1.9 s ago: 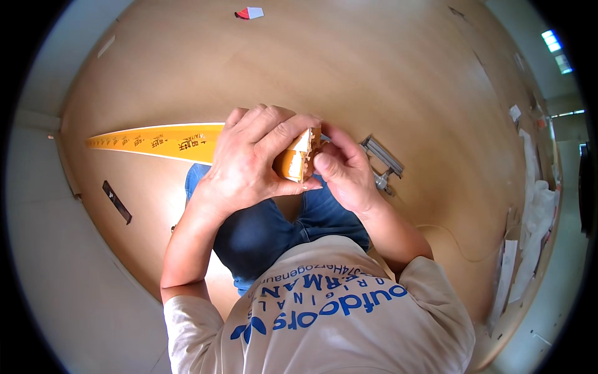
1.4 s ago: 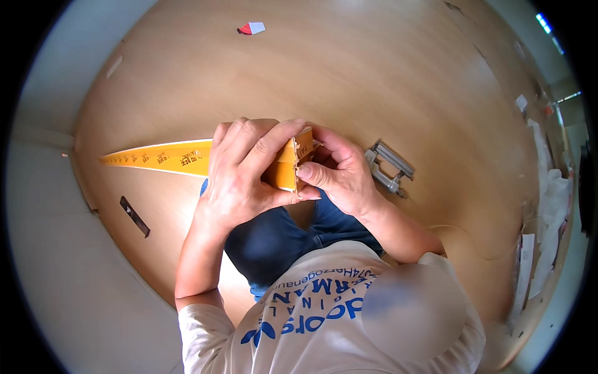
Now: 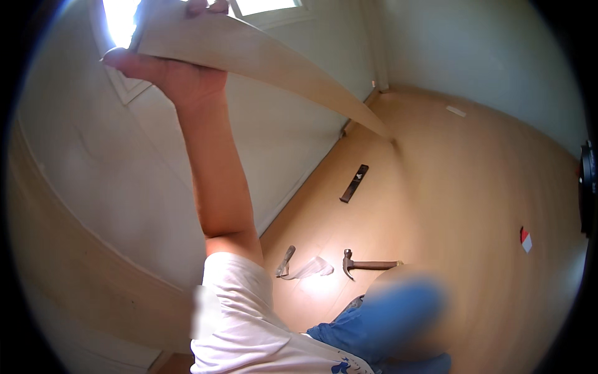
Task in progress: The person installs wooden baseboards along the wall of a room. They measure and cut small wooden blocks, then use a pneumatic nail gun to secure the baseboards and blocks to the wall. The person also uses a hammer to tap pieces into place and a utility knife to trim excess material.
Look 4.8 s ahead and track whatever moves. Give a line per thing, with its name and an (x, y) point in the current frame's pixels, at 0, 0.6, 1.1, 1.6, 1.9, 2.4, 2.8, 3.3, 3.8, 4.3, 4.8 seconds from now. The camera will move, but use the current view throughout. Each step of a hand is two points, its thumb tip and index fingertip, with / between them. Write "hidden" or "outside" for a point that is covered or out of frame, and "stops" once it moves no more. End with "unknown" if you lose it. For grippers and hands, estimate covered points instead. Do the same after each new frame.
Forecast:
long wooden baseboard with yellow backing and corner piece: (266, 61) (251, 75) (503, 185) (473, 293) (471, 289) (470, 290) (471, 292) (471, 293) (472, 292) (473, 285) (488, 244)
left hand: (93, 101)/outside (81, 119)/(123, 30) (454, 307)/(518, 114) (451, 364)/(487, 351) (449, 360)/(486, 348) (451, 359)/(486, 349) (450, 356)/(483, 347) (454, 356)/(486, 342) (452, 357)/(486, 340) (460, 353)/(501, 341) (509, 333)/(527, 334)

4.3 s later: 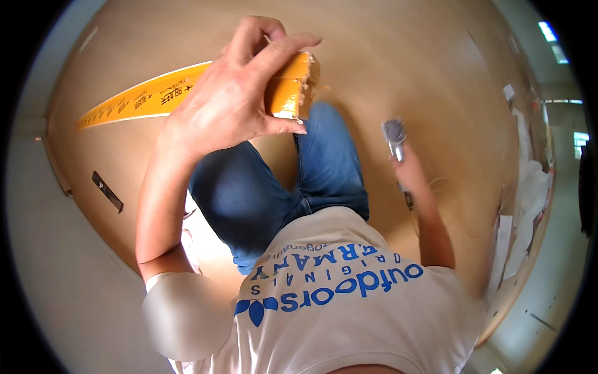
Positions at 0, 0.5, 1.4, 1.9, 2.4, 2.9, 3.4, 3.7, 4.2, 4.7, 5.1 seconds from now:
long wooden baseboard with yellow backing and corner piece: (176, 93) (91, 85) (268, 29) (263, 39) (261, 46) (257, 38) (249, 56) (248, 61) (169, 89) (199, 87) (168, 95)
silver pneumatic nail gun: (395, 140) (379, 173) (380, 178) stops
claw hammer with wooden handle: (164, 206) (164, 206) (164, 206) (164, 206) (164, 206) (164, 206) (164, 206) (164, 206) (164, 206) (164, 206) (183, 186)
left hand: (299, 116)/(315, 45) (297, 27)/outside (378, 89)/(446, 32) (378, 96)/(441, 40) (374, 86)/(443, 37) (354, 77)/(407, 23) (358, 93)/(394, 45) (353, 93)/(379, 56) (343, 94)/(351, 85) (183, 83)/(181, 71) (188, 213)/(176, 207)
right hand: (392, 157)/(397, 143) (374, 178)/(381, 165) (479, 123)/(506, 104) (477, 119)/(499, 108) (476, 120)/(505, 105) (443, 123)/(472, 71) (435, 130)/(439, 72) (448, 112)/(430, 75) (409, 94)/(392, 76) (297, 76)/(293, 80) (269, 98)/(267, 104)

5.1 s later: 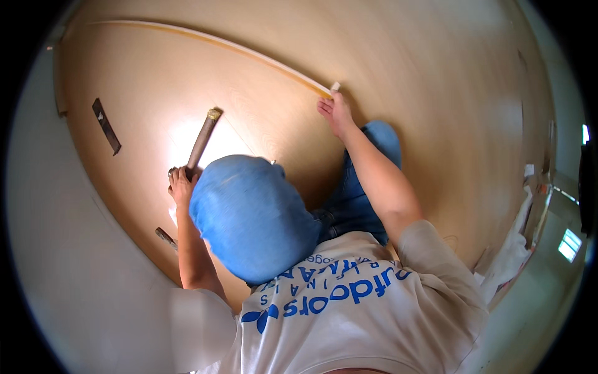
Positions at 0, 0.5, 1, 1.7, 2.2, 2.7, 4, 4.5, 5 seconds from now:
long wooden baseboard with yellow backing and corner piece: (224, 44) (230, 62) (230, 62) (240, 56) (258, 49) (256, 50) (254, 48) (263, 31) (327, 38)
claw hammer with wooden handle: (199, 146) (204, 143) (300, 147) (370, 128) (353, 112) (351, 112) (366, 117) (366, 144) (366, 144)
left hand: (196, 177)/(184, 166) (195, 178)/(189, 171) (284, 131)/(295, 115) (301, 91)/(302, 80) (309, 79)/(307, 75) (309, 79)/(306, 74) (310, 79)/(306, 74) (334, 70)/(329, 57) (439, 195)/(424, 96)
right hand: (333, 90)/(325, 94) (328, 102)/(339, 92) (295, 157)/(296, 140) (359, 137)/(360, 128) (347, 122)/(357, 109) (345, 121)/(355, 110) (357, 127)/(370, 119) (381, 85)/(375, 60) (454, 137)/(431, 108)

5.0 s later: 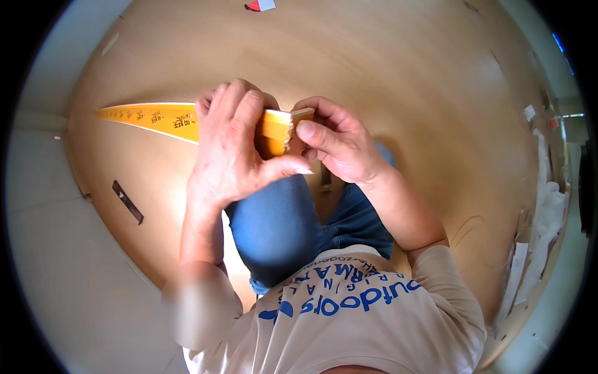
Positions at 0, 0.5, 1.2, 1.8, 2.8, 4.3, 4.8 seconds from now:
long wooden baseboard with yellow backing and corner piece: (185, 122) (200, 176) (203, 184) (212, 178) (226, 171) (232, 160) (230, 159)
silver pneumatic nail gun: (404, 204) (404, 204) (410, 211) (428, 201) (379, 213) (384, 214) (397, 217)
left hand: (315, 176)/(270, 111) (293, 206)/(269, 187) (298, 219)/(277, 194) (304, 228)/(294, 178) (307, 230)/(298, 172) (312, 219)/(299, 153) (312, 218)/(297, 154)
right hand: (306, 124)/(290, 114) (337, 156)/(328, 142) (396, 218)/(410, 205) (427, 238)/(416, 213) (383, 254)/(371, 204) (375, 257)/(371, 210) (386, 261)/(378, 231)

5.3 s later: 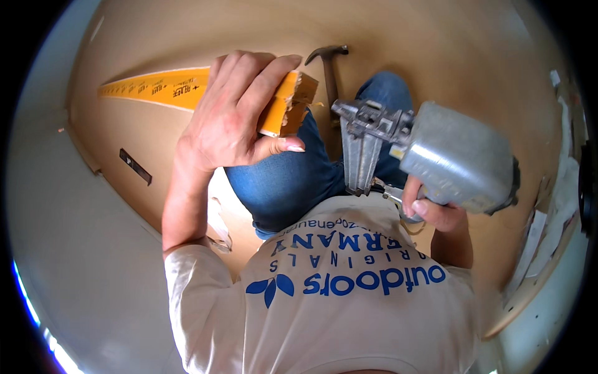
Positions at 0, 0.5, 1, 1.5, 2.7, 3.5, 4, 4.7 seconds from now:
long wooden baseboard with yellow backing and corner piece: (192, 89) (181, 95) (167, 99) (168, 97) (170, 94) (131, 91) (71, 269) (153, 269)
silver pneumatic nail gun: (435, 157) (415, 159) (419, 150) (419, 141) (412, 140) (450, 126) (431, 149) hidden
left hand: (306, 150)/(297, 62) (309, 151)/(310, 54) (315, 136)/(321, 46) (312, 134)/(320, 50) (308, 140)/(314, 52) (288, 116)/(246, 7) (89, 291)/(81, 323) (181, 313)/(177, 340)
right hand: (415, 201)/(415, 152) (400, 187)/(401, 160) (399, 182)/(392, 145) (397, 178)/(391, 142) (393, 178)/(386, 150) (443, 144)/(446, 130) (420, 151)/(427, 150) (257, 52)/(253, 46)

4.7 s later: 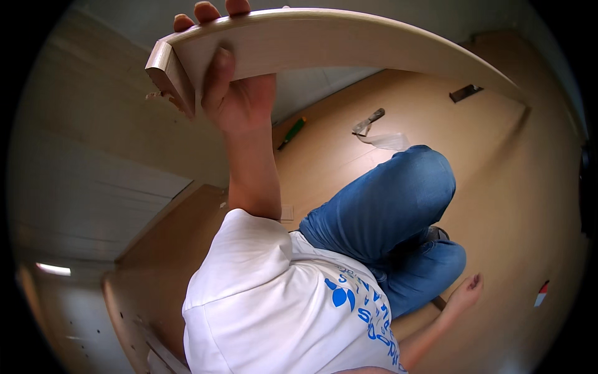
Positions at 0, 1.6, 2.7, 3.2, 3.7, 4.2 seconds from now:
long wooden baseboard with yellow backing and corner piece: (336, 39) (318, 105) (333, 101) (338, 97) (349, 92) (375, 83)
left hand: (228, 52)/(179, 26) (224, 134)/(227, 123) (272, 135)/(279, 141) (268, 139)/(274, 145) (265, 146)/(272, 148) (267, 145)/(269, 147)
right hand: (472, 277)/(480, 274) (422, 107)/(418, 86) (385, 79)/(385, 77) (381, 80)/(379, 76) (379, 79)/(378, 73) (383, 75)/(401, 76)

